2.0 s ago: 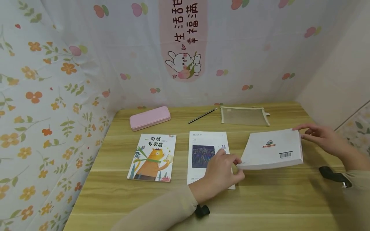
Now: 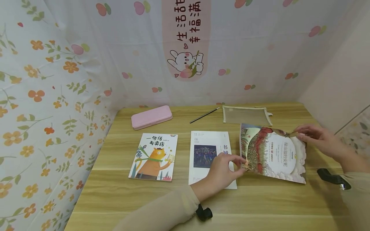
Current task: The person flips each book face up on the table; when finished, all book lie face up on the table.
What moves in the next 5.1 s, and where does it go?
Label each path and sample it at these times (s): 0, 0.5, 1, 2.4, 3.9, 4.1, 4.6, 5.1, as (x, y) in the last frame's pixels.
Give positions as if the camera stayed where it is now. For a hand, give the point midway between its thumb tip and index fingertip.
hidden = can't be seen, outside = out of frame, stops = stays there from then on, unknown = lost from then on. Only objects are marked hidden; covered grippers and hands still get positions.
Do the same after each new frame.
thick book with red floral illustrated cover and white back: (272, 152) (272, 160) stops
left hand: (248, 167) (248, 174) (251, 179) (240, 148) (240, 161) (241, 164) (248, 176) (255, 182)
right hand: (301, 134) (292, 143) (287, 144) (298, 167) (306, 162) (305, 158) (295, 147) (286, 140)

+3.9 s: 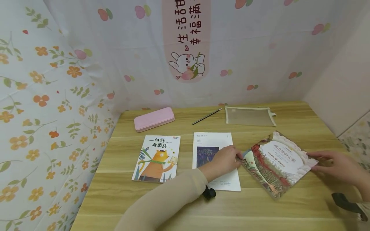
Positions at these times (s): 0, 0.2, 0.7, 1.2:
left hand: (243, 162) (245, 165) (252, 177) (259, 184)
right hand: (312, 163) (311, 159) (300, 148) (291, 140)

